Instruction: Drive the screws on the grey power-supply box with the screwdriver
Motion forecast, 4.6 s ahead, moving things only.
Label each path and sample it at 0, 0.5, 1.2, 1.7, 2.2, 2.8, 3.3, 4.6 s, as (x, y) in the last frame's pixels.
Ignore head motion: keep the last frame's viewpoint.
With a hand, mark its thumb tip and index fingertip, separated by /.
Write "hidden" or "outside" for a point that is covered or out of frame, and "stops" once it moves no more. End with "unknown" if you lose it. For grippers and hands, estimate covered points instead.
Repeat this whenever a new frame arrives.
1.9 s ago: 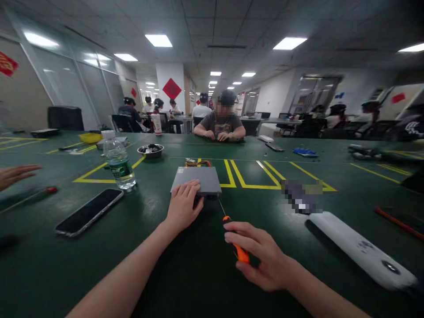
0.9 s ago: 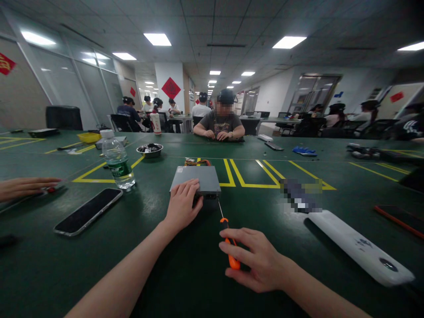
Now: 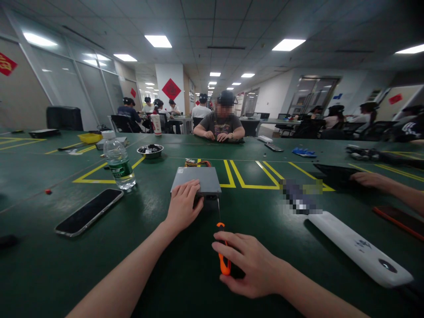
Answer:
right hand: (222, 280)/(214, 248) (221, 281)/(212, 250) (226, 273)/(221, 248) (226, 275)/(221, 249) (225, 277)/(219, 251) (226, 279)/(222, 248) (227, 282)/(223, 246) (215, 277)/(213, 249)

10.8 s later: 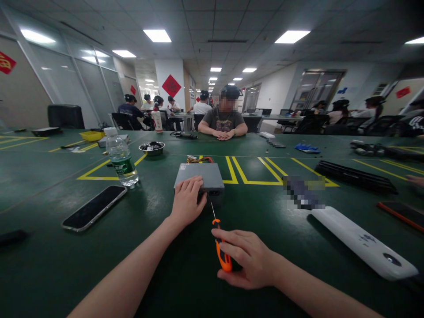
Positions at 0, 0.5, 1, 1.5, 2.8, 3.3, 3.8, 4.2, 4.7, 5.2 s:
orange and black screwdriver: (219, 237) (232, 231) (234, 228) (231, 231) (228, 232) (232, 231) (230, 232) stops
right hand: (223, 275)/(219, 249) (235, 260)/(232, 241) (238, 257)/(233, 238) (227, 268)/(227, 247) (229, 270)/(223, 244) (236, 266)/(228, 238) (233, 269)/(226, 240) (229, 274)/(227, 242) (224, 274)/(220, 245) (226, 270)/(224, 241)

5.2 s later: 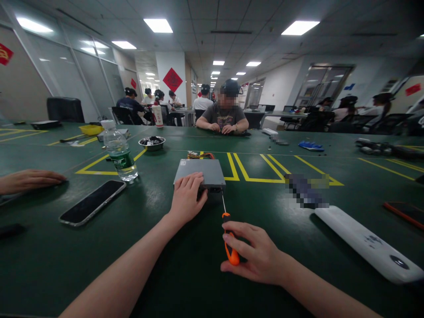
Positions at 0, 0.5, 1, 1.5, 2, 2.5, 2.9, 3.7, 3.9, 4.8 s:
orange and black screwdriver: (229, 230) (234, 228) (234, 229) (239, 225) (228, 225) (223, 225) (213, 230) (217, 224) (213, 227) (212, 226)
right hand: (226, 269)/(224, 239) (234, 263)/(229, 236) (236, 249)/(229, 241) (239, 233)/(239, 240) (229, 233)/(227, 234) (223, 238)/(219, 239) (213, 265)/(207, 240) (210, 257)/(212, 234) (213, 266)/(205, 233) (208, 265)/(209, 239)

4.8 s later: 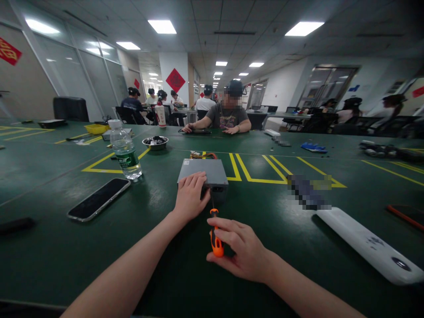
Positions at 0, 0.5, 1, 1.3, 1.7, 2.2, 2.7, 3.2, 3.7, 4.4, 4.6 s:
right hand: (211, 261)/(212, 236) (212, 263)/(213, 238) (212, 262)/(215, 237) (211, 257)/(209, 238) (212, 260)/(205, 238) (208, 261)/(200, 240) (210, 259)/(203, 242) (208, 261)/(201, 243) (210, 260)/(202, 241) (211, 259)/(213, 239) (212, 262)/(208, 237)

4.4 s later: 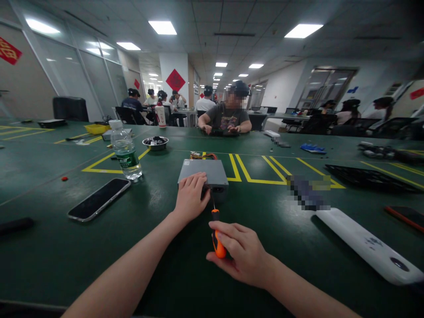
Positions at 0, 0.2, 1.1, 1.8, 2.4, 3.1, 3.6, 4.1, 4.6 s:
orange and black screwdriver: (217, 225) (214, 226) (213, 227) (215, 227) (214, 228) (237, 225) (238, 225) (234, 226) (237, 225)
right hand: (211, 259)/(213, 240) (213, 263)/(208, 237) (208, 265)/(210, 242) (209, 266)/(212, 241) (209, 265)/(209, 241) (235, 252)/(236, 234) (237, 246)/(237, 233) (229, 250)/(224, 235) (240, 252)/(237, 235)

